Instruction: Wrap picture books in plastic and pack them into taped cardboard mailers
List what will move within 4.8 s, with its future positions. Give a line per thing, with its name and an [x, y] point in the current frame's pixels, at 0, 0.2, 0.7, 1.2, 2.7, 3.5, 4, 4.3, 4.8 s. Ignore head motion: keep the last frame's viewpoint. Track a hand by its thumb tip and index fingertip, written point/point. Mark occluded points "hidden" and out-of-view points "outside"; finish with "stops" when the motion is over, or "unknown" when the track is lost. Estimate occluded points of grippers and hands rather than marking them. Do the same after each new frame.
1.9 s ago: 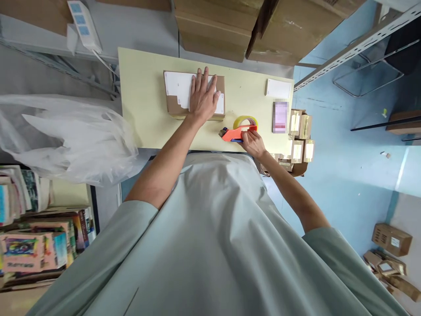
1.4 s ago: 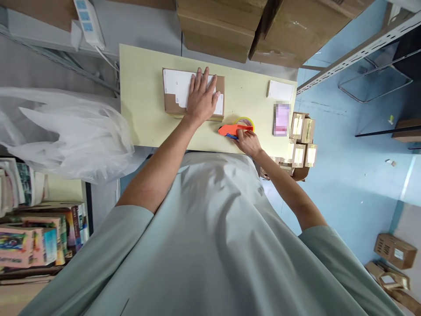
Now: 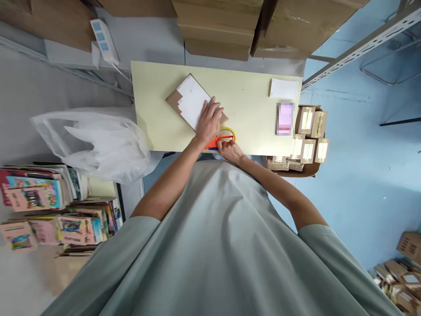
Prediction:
cardboard mailer with white top: [195, 105] [196, 107] [197, 111] [193, 107] [190, 115] [182, 112] [183, 111] [183, 110] [181, 107]
orange and blue tape dispenser: [220, 141] [222, 140] [245, 115] [232, 125] [234, 108] [233, 126] [235, 104] [229, 104] [238, 104]
left hand: [224, 113]/[227, 108] [222, 116]/[226, 111] [221, 118]/[226, 114] [205, 91]/[203, 78] [212, 119]/[214, 111] [207, 121]/[209, 115] [211, 126]/[211, 115] [210, 125]/[213, 115] [209, 125]/[214, 114]
right hand: [222, 147]/[220, 144] [225, 146]/[222, 144] [248, 120]/[247, 116] [238, 128]/[231, 123] [237, 114]/[234, 110] [238, 130]/[233, 126] [237, 111]/[233, 109] [227, 116]/[224, 114] [236, 113]/[237, 110]

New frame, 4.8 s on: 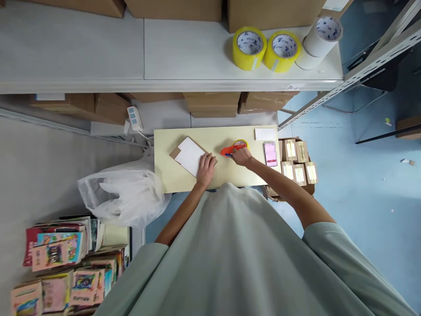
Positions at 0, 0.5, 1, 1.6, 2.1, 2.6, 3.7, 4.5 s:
cardboard mailer with white top: [192, 157] [194, 158] [192, 162] [192, 162] [197, 160] [208, 159] [209, 166] [219, 157]
orange and blue tape dispenser: [234, 149] [223, 118] [196, 41] [200, 58] stops
left hand: [214, 166]/[217, 158] [216, 165]/[215, 153] [191, 75]/[185, 45] [181, 129]/[182, 115] [192, 140]/[188, 136] [191, 155]/[190, 152] [199, 164]/[196, 170] [205, 173]/[200, 163]

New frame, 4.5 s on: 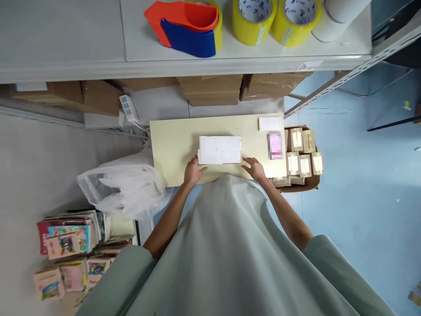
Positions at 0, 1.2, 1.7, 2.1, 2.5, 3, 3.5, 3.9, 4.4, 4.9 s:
white shipping label: [270, 124] [270, 124] [269, 120] [270, 120] [271, 120] [273, 115] [260, 115] [254, 117] [253, 118] [251, 114]
left hand: [206, 167]/[200, 157] [254, 135]/[254, 127] [257, 136]/[258, 128] [257, 134]/[257, 125] [257, 130]/[257, 126] [254, 122]/[254, 123] [251, 115]/[248, 120] [247, 115]/[243, 121] [243, 117]/[242, 123] [240, 114]/[239, 121]
right hand: [243, 165]/[241, 158] [275, 123]/[274, 124] [275, 123]/[272, 127] [276, 122]/[273, 126] [277, 119]/[274, 124] [274, 114]/[269, 121] [247, 122]/[250, 127] [255, 112]/[257, 124] [256, 116]/[257, 125] [256, 116]/[257, 124]

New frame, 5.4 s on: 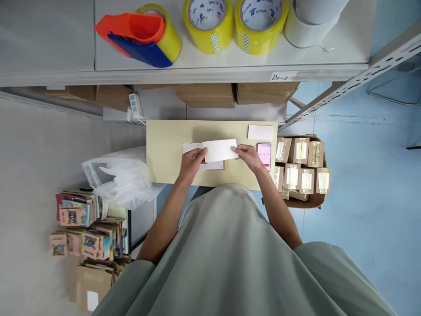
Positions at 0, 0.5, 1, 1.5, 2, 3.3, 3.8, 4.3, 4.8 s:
white shipping label: [220, 150] [200, 162] [139, 168] [116, 176] [109, 178] [87, 175] [119, 156] [128, 159] [145, 164]
white label backing paper: hidden hidden hidden hidden hidden hidden [119, 151] [78, 149] hidden
left hand: [209, 147]/[207, 155] [181, 161]/[188, 162] [120, 176]/[147, 178] [97, 172]/[106, 174] [98, 172]/[105, 176] [82, 176]/[88, 180] [113, 154]/[117, 153] [61, 135]/[57, 128] [124, 159]/[130, 158]
right hand: [233, 143]/[236, 153] [209, 164]/[224, 173] [150, 177]/[147, 179] [125, 184]/[121, 186] [112, 187]/[106, 190] [86, 175]/[98, 177] [120, 164]/[129, 167] [124, 163]/[137, 168] [147, 168]/[154, 173]

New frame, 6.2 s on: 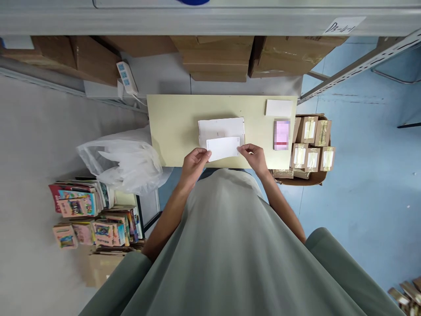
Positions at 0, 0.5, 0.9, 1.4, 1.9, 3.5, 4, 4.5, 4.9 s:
white shipping label: [224, 148] [225, 146] [223, 136] [223, 136] [223, 137] [221, 138] [222, 136] stops
left hand: [212, 150]/[208, 153] [215, 146]/[211, 150] [211, 135]/[211, 138] [210, 135]/[211, 138] [210, 135]/[211, 138] [211, 138]/[209, 141] [213, 144]/[207, 141] stops
right hand: [238, 147]/[239, 152] [239, 144]/[242, 151] [236, 133]/[238, 138] [237, 134]/[237, 137] [237, 137]/[239, 139] [208, 129]/[214, 128] [213, 135]/[215, 134] [225, 139]/[227, 147] [234, 125]/[235, 131]

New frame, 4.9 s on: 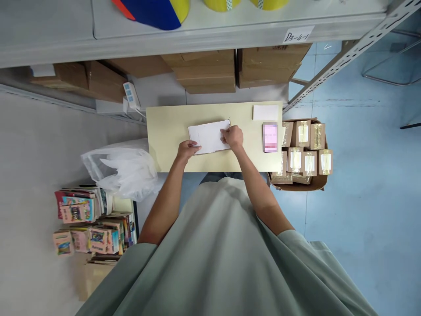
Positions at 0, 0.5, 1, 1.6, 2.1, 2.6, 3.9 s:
cardboard mailer with white top: [210, 137] [219, 136] [242, 160] [263, 188] [286, 198] [309, 179] [309, 179]
white shipping label: [210, 140] [216, 143] [236, 175] [272, 195] hidden hidden hidden
left hand: [203, 148]/[197, 145] [207, 150]/[191, 142] [221, 178]/[216, 171] [254, 202]/[252, 202] [301, 213]/[294, 215] unknown
right hand: [223, 130]/[223, 136] [231, 148]/[241, 142] [253, 184]/[256, 178] [288, 211]/[286, 208] [327, 214]/[319, 211] [358, 208]/[352, 202] [259, 217]/[257, 206]

